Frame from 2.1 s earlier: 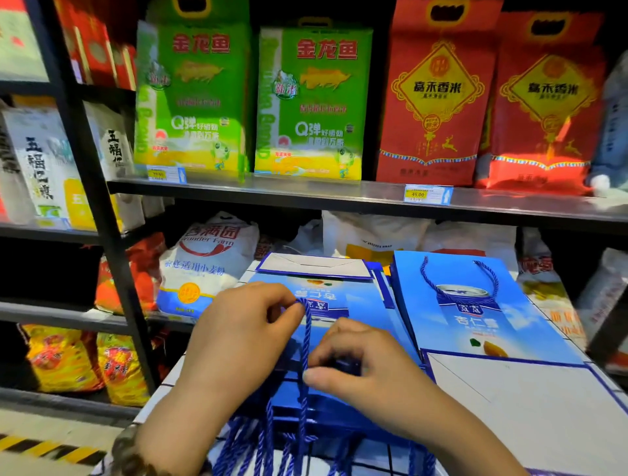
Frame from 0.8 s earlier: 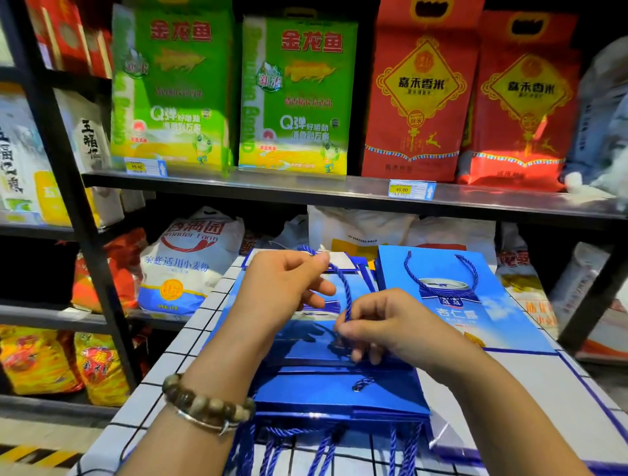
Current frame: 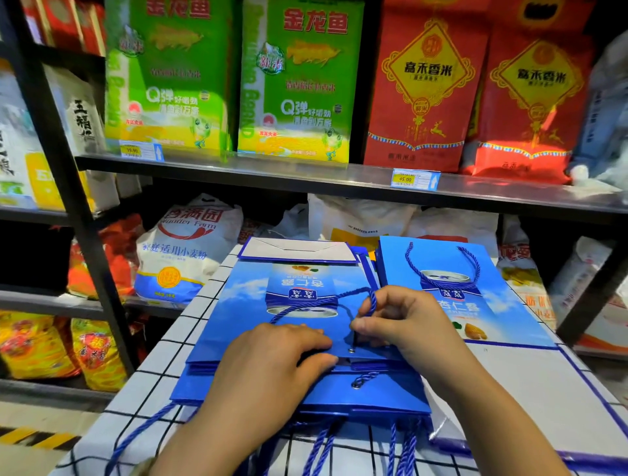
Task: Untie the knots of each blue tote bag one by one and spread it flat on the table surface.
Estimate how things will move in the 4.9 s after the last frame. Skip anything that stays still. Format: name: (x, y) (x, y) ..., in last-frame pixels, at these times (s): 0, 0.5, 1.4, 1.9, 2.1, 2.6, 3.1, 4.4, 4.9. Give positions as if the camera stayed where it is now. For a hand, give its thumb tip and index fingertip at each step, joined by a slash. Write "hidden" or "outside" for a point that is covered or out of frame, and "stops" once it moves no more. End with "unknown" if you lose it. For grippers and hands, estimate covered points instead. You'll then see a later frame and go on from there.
blue paper tote bag with rope handles: (294, 302) (294, 301) (294, 297) (293, 299) (294, 299) (297, 269) (302, 210) (292, 309) (298, 306)
left hand: (340, 352)/(343, 326) (344, 340)/(342, 328) (356, 356)/(330, 378) (354, 350)/(322, 358) (351, 363)/(311, 347) (319, 293)/(315, 300) (266, 259)/(266, 254) (366, 355)/(340, 318) (352, 288)/(330, 324)
right hand: (346, 325)/(356, 319) (347, 328)/(357, 324) (351, 337)/(334, 319) (337, 336)/(312, 338) (346, 320)/(350, 331) (391, 271)/(394, 279) (289, 325)/(292, 221) (358, 314)/(364, 328) (379, 293)/(366, 281)

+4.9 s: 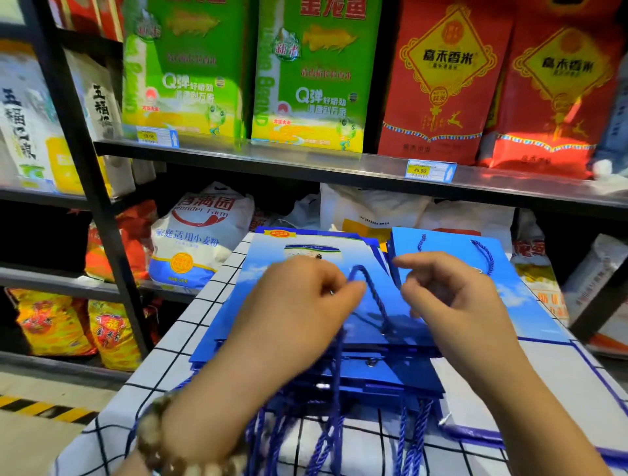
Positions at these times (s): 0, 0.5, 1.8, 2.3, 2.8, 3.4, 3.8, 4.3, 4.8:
blue paper tote bag with rope handles: (314, 290) (304, 294) (311, 282) (313, 288) (318, 290) (325, 288) (327, 279) (319, 84) (465, 258)
left hand: (369, 273)/(345, 309) (330, 257)/(310, 301) (294, 299)/(297, 310) (314, 310)/(294, 331) (317, 312)/(303, 329) (307, 310)/(313, 316) (279, 295)/(300, 278) (197, 31)/(219, 40) (407, 184)/(404, 142)
right hand: (394, 281)/(382, 268) (324, 248)/(320, 268) (301, 307)/(300, 309) (305, 320)/(299, 320) (305, 339)/(313, 329) (341, 332)/(330, 324) (360, 282)/(348, 264) (402, 158)/(424, 136) (492, 224)/(507, 203)

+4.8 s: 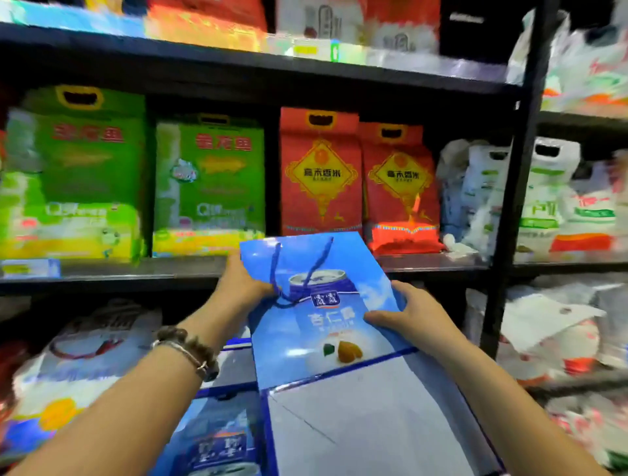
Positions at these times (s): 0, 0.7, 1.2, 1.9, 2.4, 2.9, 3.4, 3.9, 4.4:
blue paper tote bag with rope handles: (339, 358) (377, 402) (376, 413) (396, 404) stops
blue paper tote bag with rope handles: (216, 422) (216, 422) (216, 422) (216, 422) (211, 440) (198, 433) (220, 437) (208, 440) (201, 434)
left hand: (287, 294)/(279, 258) (364, 376)/(337, 355) (371, 400)/(339, 362) outside/(228, 425) (216, 462)/(224, 424) (290, 432)/(280, 456) (190, 385)/(200, 400) (190, 442)/(192, 471) (146, 451)/(154, 462)
right hand: (363, 315)/(372, 293) (381, 368)/(389, 348) (371, 386)/(386, 355) outside/(238, 453) (281, 414)/(281, 424) (199, 399)/(209, 386) outside/(278, 475) (179, 394)/(175, 415) (158, 452)/(138, 445)

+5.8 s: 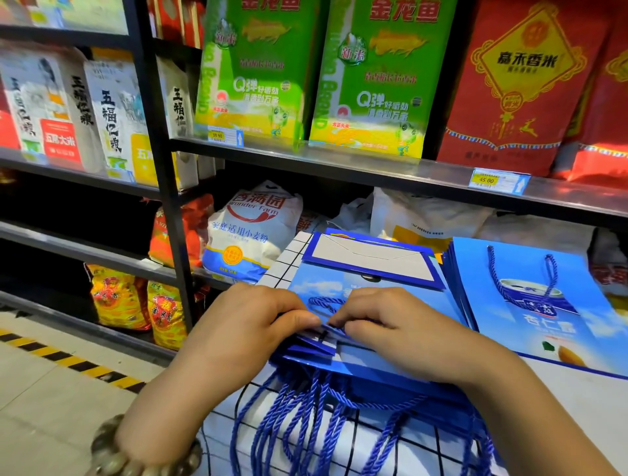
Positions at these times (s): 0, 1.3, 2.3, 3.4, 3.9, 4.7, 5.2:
blue paper tote bag with rope handles: (363, 299) (376, 303) (391, 280) (388, 268) (374, 278) (376, 286) (377, 289)
left hand: (328, 317)/(326, 306) (361, 322)/(351, 306) (362, 270)/(353, 289) (418, 344)/(395, 304) (408, 308)/(401, 302) (402, 293)/(385, 310) (339, 279)/(332, 263)
right hand: (334, 324)/(318, 326) (364, 356)/(375, 354) (371, 307)/(366, 271) (414, 293)/(422, 300) (427, 330)/(430, 342) (416, 229)/(414, 255) (349, 308)/(354, 317)

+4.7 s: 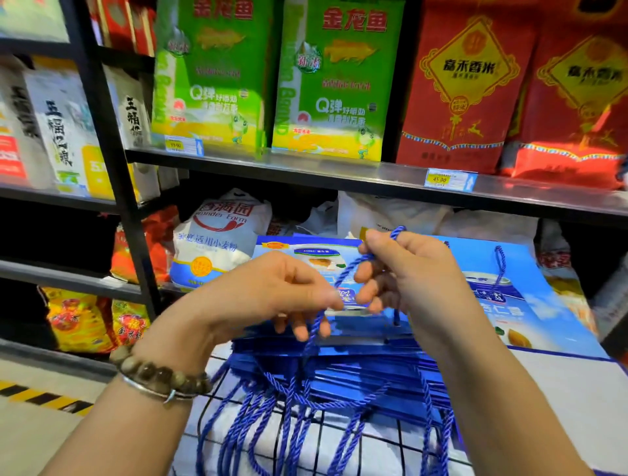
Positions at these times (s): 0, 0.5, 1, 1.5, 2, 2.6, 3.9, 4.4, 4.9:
blue paper tote bag with rope handles: (329, 290) (332, 292) (328, 293) (330, 289) (329, 286) (331, 288) (362, 251) (312, 139) (535, 271)
left hand: (351, 295)/(338, 312) (297, 285)/(288, 270) (300, 303)/(299, 309) (306, 313)/(305, 307) (324, 303)/(326, 301) (320, 310)/(312, 322) (276, 263)/(290, 260) (204, 127)/(220, 130) (442, 190)/(450, 177)
right hand: (363, 231)/(361, 257) (305, 313)/(309, 321) (294, 325)/(295, 314) (315, 326)/(313, 325) (318, 322)/(316, 316) (312, 343)/(324, 333) (483, 279)/(492, 253) (401, 182)/(411, 186) (616, 225)/outside

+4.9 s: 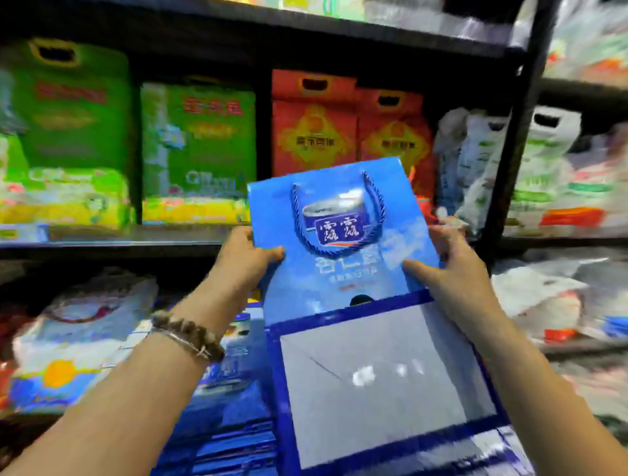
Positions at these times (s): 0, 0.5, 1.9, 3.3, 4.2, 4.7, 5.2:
blue paper tote bag with rope handles: (358, 309) (369, 363) (377, 357) stops
blue paper tote bag with rope handles: (226, 368) (226, 368) (226, 368) (193, 392) (190, 400) (197, 393) (196, 394)
left hand: (284, 252)/(286, 242) (322, 334)/(291, 319) (240, 353)/(243, 353) (207, 350)/(216, 330) (236, 410)/(222, 390) (239, 460)/(245, 403) (234, 454)/(235, 414)
right hand: (399, 262)/(415, 231) (398, 340)/(412, 334) (281, 372)/(279, 378) (211, 442)/(235, 457) (243, 383)/(234, 357) (262, 407)/(253, 418) (261, 412)/(258, 427)

